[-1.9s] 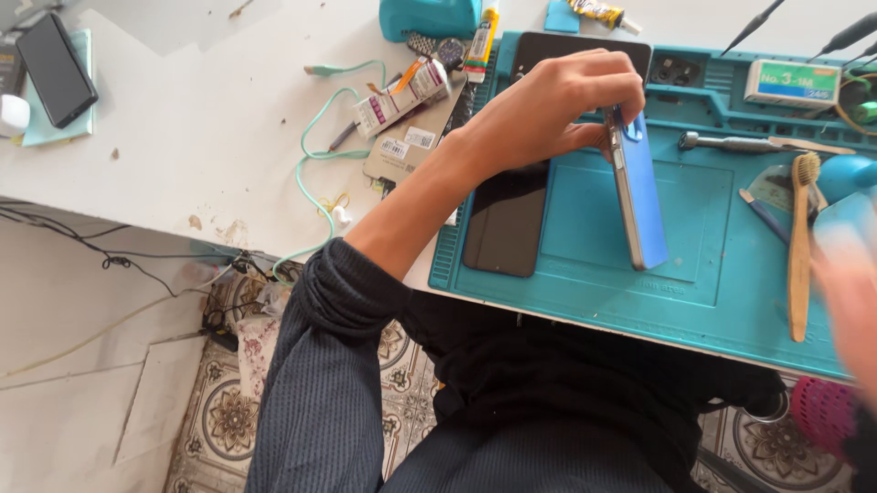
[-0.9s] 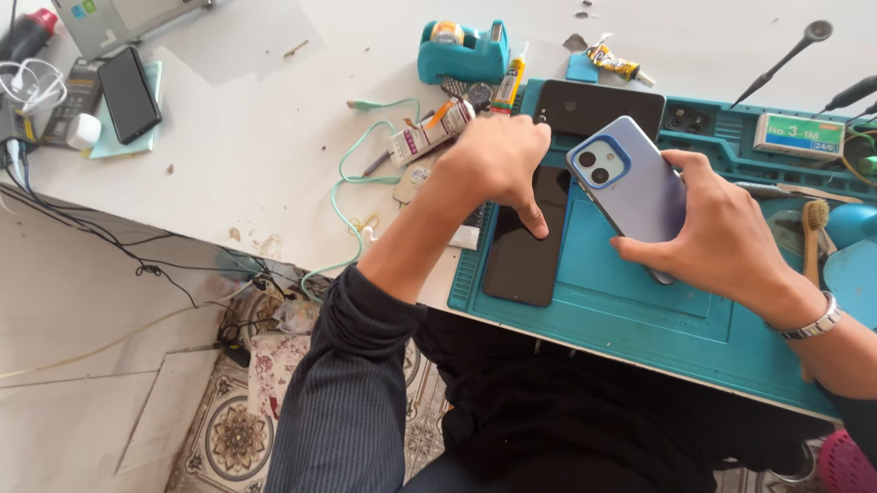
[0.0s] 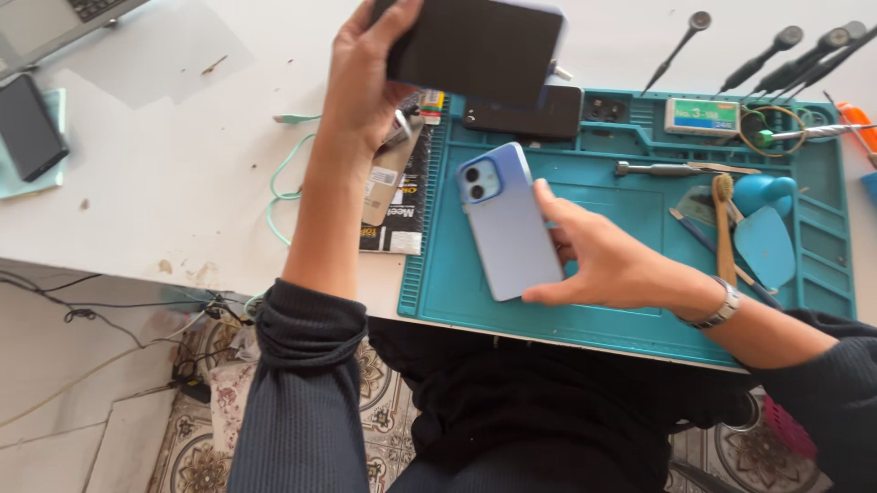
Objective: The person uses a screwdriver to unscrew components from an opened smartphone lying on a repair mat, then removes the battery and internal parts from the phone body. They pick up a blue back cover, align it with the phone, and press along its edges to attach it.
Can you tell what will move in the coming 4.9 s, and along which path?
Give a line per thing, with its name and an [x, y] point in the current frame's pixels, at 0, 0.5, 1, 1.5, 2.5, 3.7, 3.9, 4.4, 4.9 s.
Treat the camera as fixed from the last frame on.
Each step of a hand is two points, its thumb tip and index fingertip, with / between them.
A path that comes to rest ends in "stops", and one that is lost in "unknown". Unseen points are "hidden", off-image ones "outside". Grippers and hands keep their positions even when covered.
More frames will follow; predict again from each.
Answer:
lavender smartphone: [510, 222] [504, 246] stops
dark blue smartphone: [474, 48] [475, 51] [538, 78] [494, 45] [528, 137] [549, 161] [565, 169] stops
clear plastic pry card: [699, 203] [699, 203] [699, 203] [695, 204] [688, 205] [636, 163] [625, 174] [624, 177] [634, 171]
left hand: [408, 4]/outside [424, 10]/[420, 19] [481, 57]/[481, 57] [494, 78]/[501, 43] [513, 87]/[528, 118] [553, 135]/[560, 138] [573, 172]/[574, 146] [577, 174]/[572, 145] [587, 186]/[575, 134]
right hand: [524, 295]/[533, 176] [494, 309]/[494, 221] [671, 135]/[686, 133] [650, 191]/[670, 161] [685, 225]/[704, 177] [606, 193]/[624, 142] [606, 178]/[605, 167] [614, 180]/[613, 177] [616, 176]/[625, 179]

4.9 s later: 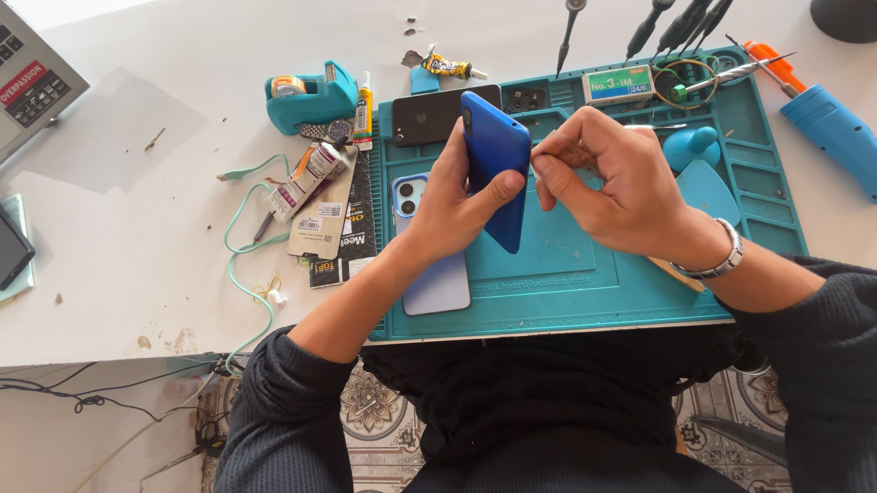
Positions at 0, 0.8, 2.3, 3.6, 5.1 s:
dark blue smartphone: [496, 167] [504, 165] [502, 160] [523, 170] [510, 170]
clear plastic pry card: [540, 159] [553, 140] [534, 164] [554, 206] [545, 134]
left hand: [520, 177]/[502, 129] [531, 179]/[497, 124] [514, 161]/[503, 119] [534, 184]/[534, 133] [511, 143]/[520, 140]
right hand: [540, 163]/[551, 163] [548, 158]/[558, 165] [539, 167]/[541, 179] [554, 203]/[565, 217] [563, 135]/[585, 129]

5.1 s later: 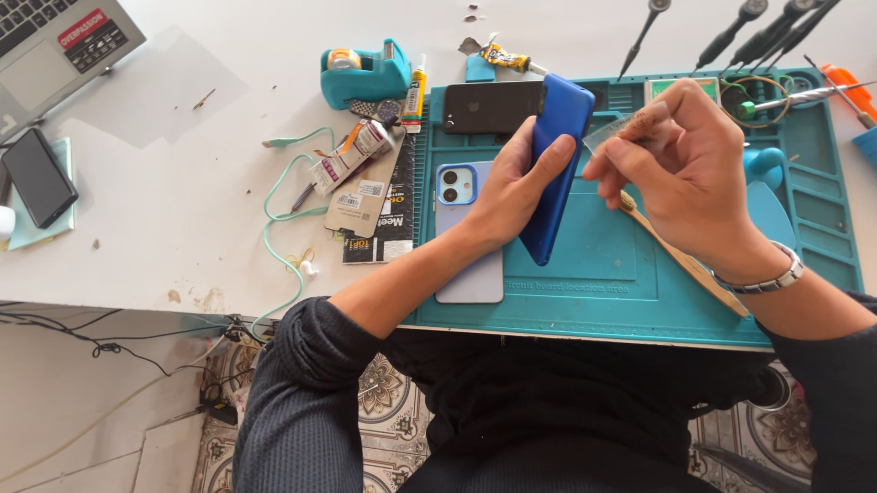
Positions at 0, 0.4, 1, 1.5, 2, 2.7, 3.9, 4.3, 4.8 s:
dark blue smartphone: [556, 170] [556, 170] [562, 169] [562, 168] [566, 160] [574, 161] [529, 138] [508, 118] [475, 109]
clear plastic pry card: [607, 136] [609, 137] [597, 146] [589, 161] [586, 161] [593, 180] hidden hidden [533, 175]
left hand: [563, 142]/[570, 141] [563, 145]/[566, 147] [570, 144]/[577, 140] [567, 144]/[566, 146] [569, 133]/[578, 123] [573, 140]/[580, 152] [519, 104]/[541, 148] [522, 102]/[517, 128] [496, 164]/[488, 56]
right hand: [620, 140]/[645, 136] [618, 141]/[641, 137] [603, 147]/[596, 167] [583, 169]/[588, 185] [588, 162]/[585, 188] [596, 180]/[607, 214] [524, 250]/[536, 253] [521, 230]/[534, 218] [551, 189]/[546, 204]

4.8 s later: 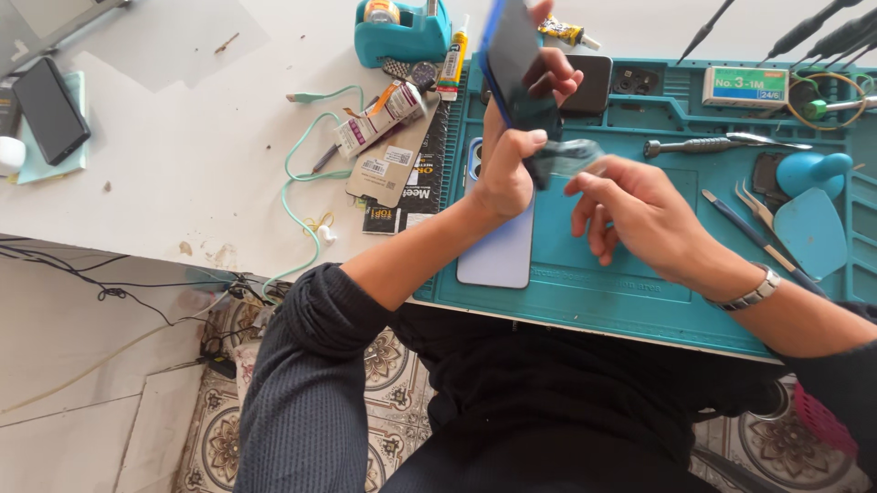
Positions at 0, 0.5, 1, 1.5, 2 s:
dark blue smartphone: [521, 79] [538, 108] [538, 102] [539, 108] [551, 113]
clear plastic pry card: [569, 159] [604, 162] [597, 164] hidden hidden
left hand: [535, 142]/[542, 22] [536, 145]/[570, 42] [531, 107]/[581, 86] [539, 108]/[581, 94] [565, 108]/[590, 99]
right hand: [586, 175]/[578, 190] [597, 168]/[584, 189] [592, 170]/[584, 194] [602, 158]/[596, 188] [609, 150]/[606, 185]

